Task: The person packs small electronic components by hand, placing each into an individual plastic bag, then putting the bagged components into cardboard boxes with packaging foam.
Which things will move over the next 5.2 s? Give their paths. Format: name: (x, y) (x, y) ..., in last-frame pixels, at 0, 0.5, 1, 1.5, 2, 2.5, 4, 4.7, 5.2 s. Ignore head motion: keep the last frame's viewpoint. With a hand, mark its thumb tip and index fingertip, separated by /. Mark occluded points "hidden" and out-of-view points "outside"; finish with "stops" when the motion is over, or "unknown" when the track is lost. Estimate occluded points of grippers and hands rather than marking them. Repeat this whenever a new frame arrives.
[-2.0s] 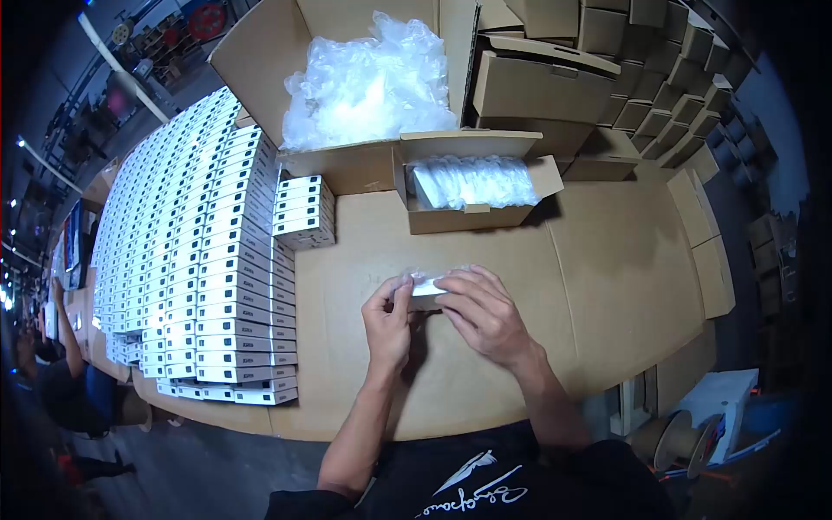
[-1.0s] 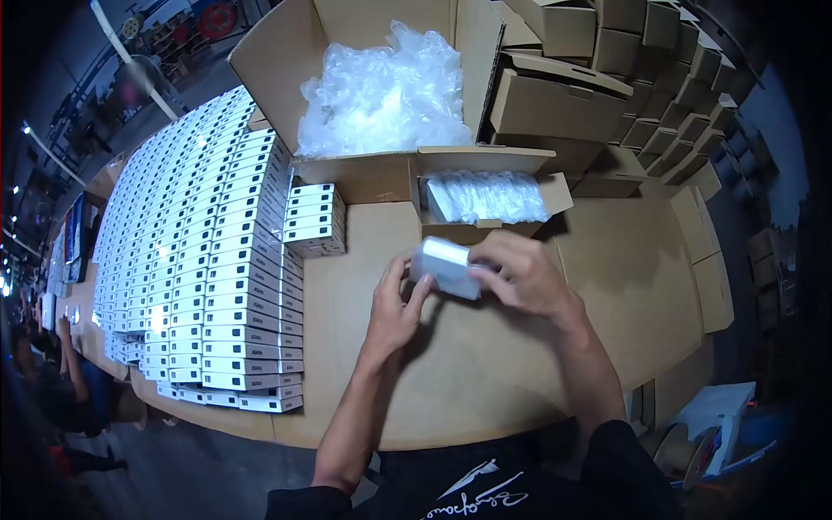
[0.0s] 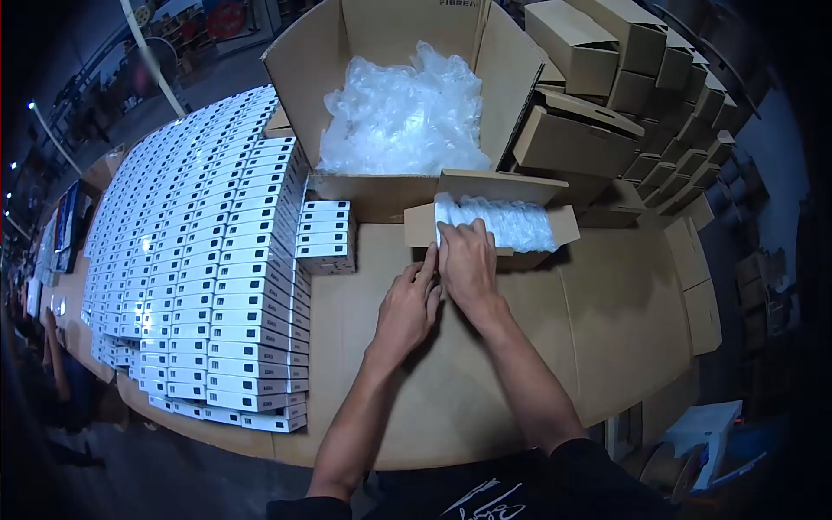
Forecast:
small white product box: (321, 252) (321, 252) (321, 254) (355, 280) (437, 194) (532, 159) (494, 83) (491, 315) (495, 318)
clear plastic bag: hidden hidden hidden hidden hidden (435, 102) (436, 135) (472, 312) (478, 323)
left hand: (437, 290)/(432, 248) (432, 289)/(432, 247) (342, 283)/(333, 252) (368, 311)/(367, 294) (395, 175)/(384, 158) (430, 100)/(432, 92) (403, 107)/(405, 116) (451, 305)/(450, 293) (481, 315)/(483, 282)
right hand: (440, 242)/(444, 225) (435, 273)/(445, 225) (404, 276)/(398, 229) (379, 294)/(376, 266) (448, 227)/(429, 216) (531, 190)/(517, 168) (468, 103)/(486, 109) (485, 334)/(487, 325) (492, 343)/(498, 335)

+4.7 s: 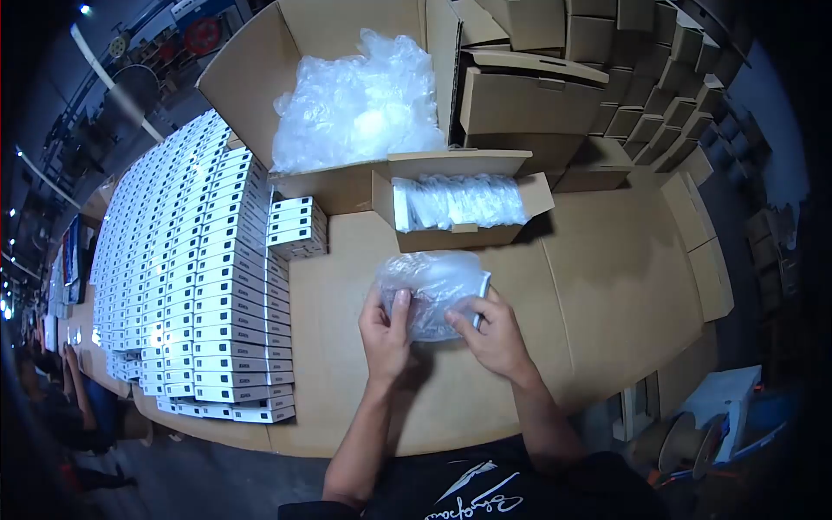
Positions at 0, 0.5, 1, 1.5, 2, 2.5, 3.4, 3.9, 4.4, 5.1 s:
small white product box: (458, 295) (463, 297) (457, 305) (472, 291) (461, 297) (475, 264) (430, 294) (428, 302) (431, 304) (437, 314)
clear plastic bag: (429, 294) (434, 305) (436, 312) (433, 281) (424, 294) (430, 314) (433, 322) (427, 320) (429, 300) (435, 312)
left hand: (402, 288)/(402, 277) (431, 297)/(425, 262) (431, 297)/(417, 290) (421, 297)/(409, 297) (440, 316)/(425, 291) (445, 329)/(437, 309) (405, 304)/(424, 301) (391, 304)/(415, 288) (387, 304)/(395, 267) (415, 311)/(428, 307)
right hand: (446, 316)/(450, 306) (457, 325)/(465, 316) (451, 330)/(458, 317) (462, 307)/(473, 309) (462, 314)/(461, 310) (491, 278)/(507, 227) (472, 287)/(444, 266) (465, 299)/(460, 292) (470, 299)/(467, 289) (453, 318)/(451, 307)

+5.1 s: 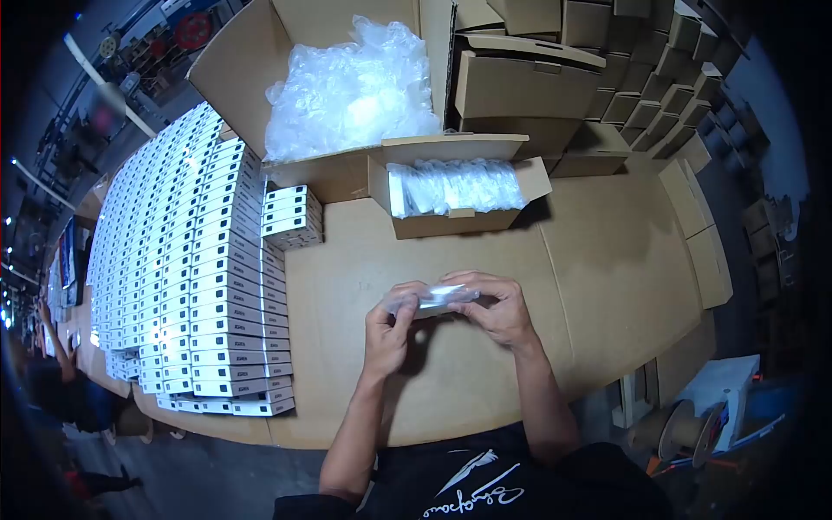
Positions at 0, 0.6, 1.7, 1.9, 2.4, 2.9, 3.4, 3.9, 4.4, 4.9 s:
small white product box: (435, 300) (422, 291) (410, 178) (409, 184) (415, 186) (417, 182) (418, 193) hidden hidden hidden
clear plastic bag: (433, 299) (418, 286) (408, 172) (410, 175) (416, 176) (416, 171) (419, 188) hidden hidden hidden
brown cardboard box with lid: (456, 194) (456, 194) (456, 194) (456, 194) (456, 194) (456, 194) (456, 194) (465, 197) (474, 255) (486, 281)
left hand: (413, 298)/(426, 293) (388, 275)/(411, 274) (415, 236)/(383, 181) (414, 237)/(386, 181) (423, 236)/(381, 181) (430, 234)/(395, 176) (427, 234)/(397, 176) (433, 241)/(410, 180) (447, 298)/(425, 252) (467, 320)/(405, 237)
right hand: (451, 305)/(449, 294) (444, 304)/(440, 294) (422, 191)/(428, 174) (413, 204)/(413, 180) (415, 206)/(417, 186) (410, 195)/(412, 176) (397, 244)/(415, 195) (527, 225)/(541, 219) (548, 246)/(539, 262) (509, 319)/(537, 252)

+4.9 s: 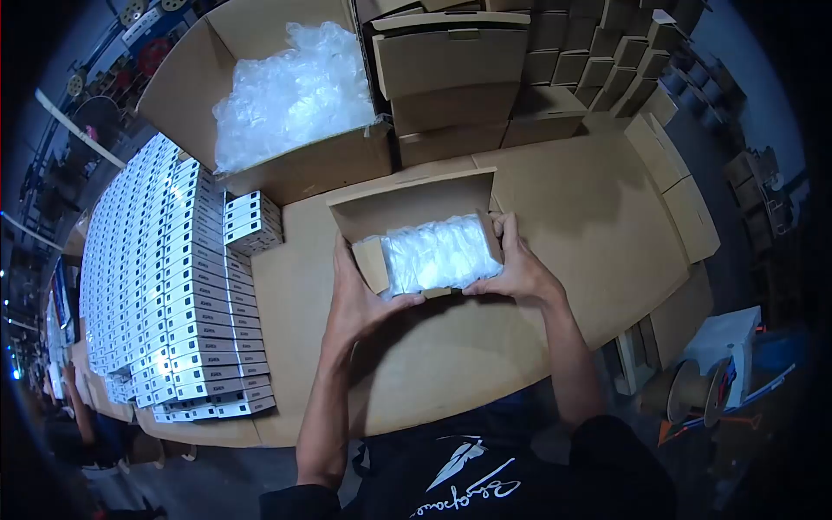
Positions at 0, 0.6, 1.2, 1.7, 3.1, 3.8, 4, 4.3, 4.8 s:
brown cardboard box with lid: (432, 256) (421, 252) (424, 255) (423, 255) (427, 252) (423, 237) stops
left hand: (419, 298)/(347, 224) (418, 281)/(346, 223) (424, 286)/(352, 233) (426, 275)/(351, 233) (413, 301)/(419, 265) (410, 278)/(410, 272) (414, 277)/(413, 275) (416, 277)/(413, 281) (418, 272)/(382, 240)
right hand: (465, 293)/(488, 221) (447, 292)/(482, 231) (431, 281)/(490, 216) (449, 275)/(484, 238) (479, 292)/(474, 272) (440, 275)/(442, 273) (441, 271)/(446, 273) (442, 272)/(451, 276) (438, 276)/(461, 262)

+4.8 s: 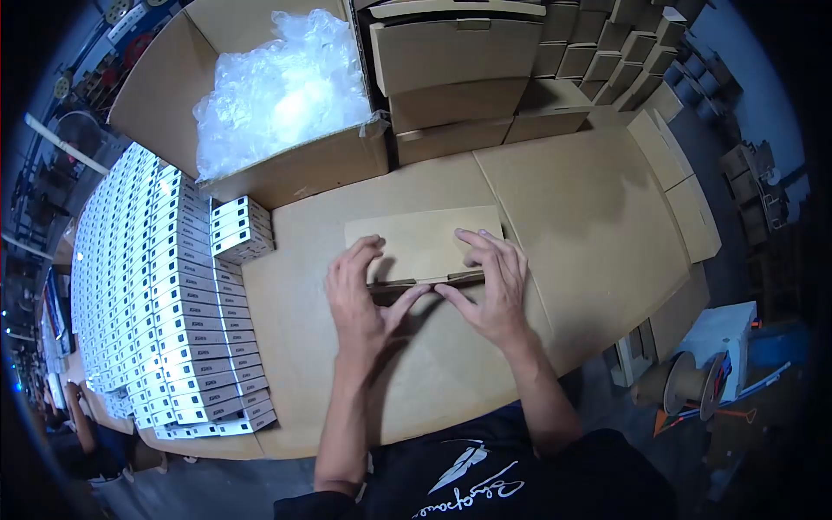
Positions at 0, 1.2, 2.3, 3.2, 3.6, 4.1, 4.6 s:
brown cardboard box with lid: (424, 250) (634, 171) (645, 164) (644, 156) stops
brown cardboard box with lid: (547, 110) (547, 110) (547, 110) (586, 188) (547, 263) (452, 282) (420, 278)
left hand: (422, 287)/(382, 254) (624, 152)/(637, 138) (634, 145)/(639, 126) (606, 141)/(606, 128) (557, 203)/(561, 179) (385, 308)/(363, 259) (332, 311)/(333, 282)
right hand: (443, 289)/(467, 274) (655, 203)/(671, 193) (667, 186)/(675, 179) (618, 196)/(633, 172) (579, 271)/(606, 233) (549, 271)/(531, 242) (507, 265)/(503, 256)

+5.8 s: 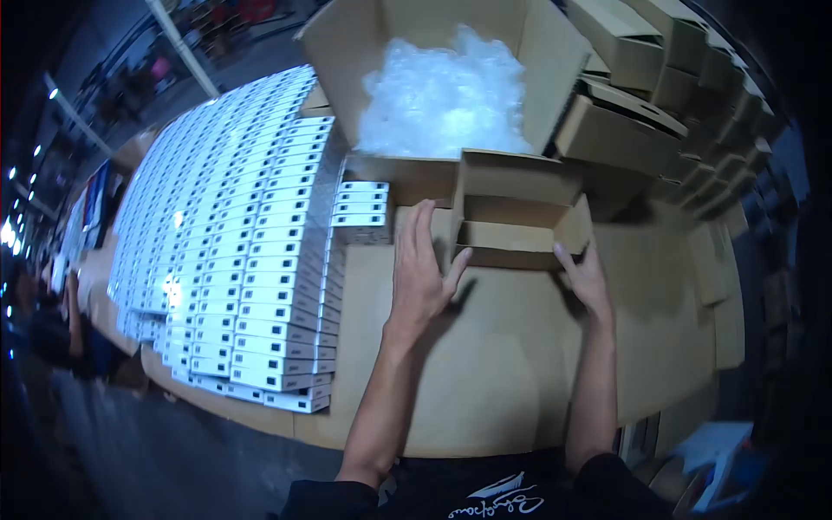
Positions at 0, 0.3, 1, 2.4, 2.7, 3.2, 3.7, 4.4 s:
small white product box: (359, 220) (360, 227) (376, 252) (528, 195) (528, 254) (536, 297) (524, 313) (549, 293)
clear plastic bag: hidden hidden hidden (489, 206) (480, 281) (506, 314) (499, 327) (508, 299)
left hand: (460, 249)/(431, 205) (371, 258)/(357, 227) (379, 279)/(375, 260) (446, 215)/(450, 190) (433, 255)/(447, 257) (498, 314)/(507, 300) (493, 277)/(481, 299) (502, 341)/(490, 298)
right hand: (558, 245)/(576, 224) (473, 299)/(476, 279) (397, 266)/(414, 239) (515, 224)/(521, 208) (525, 291)/(520, 289) (521, 325)/(529, 320) (513, 346)/(530, 345) (526, 338)/(541, 332)

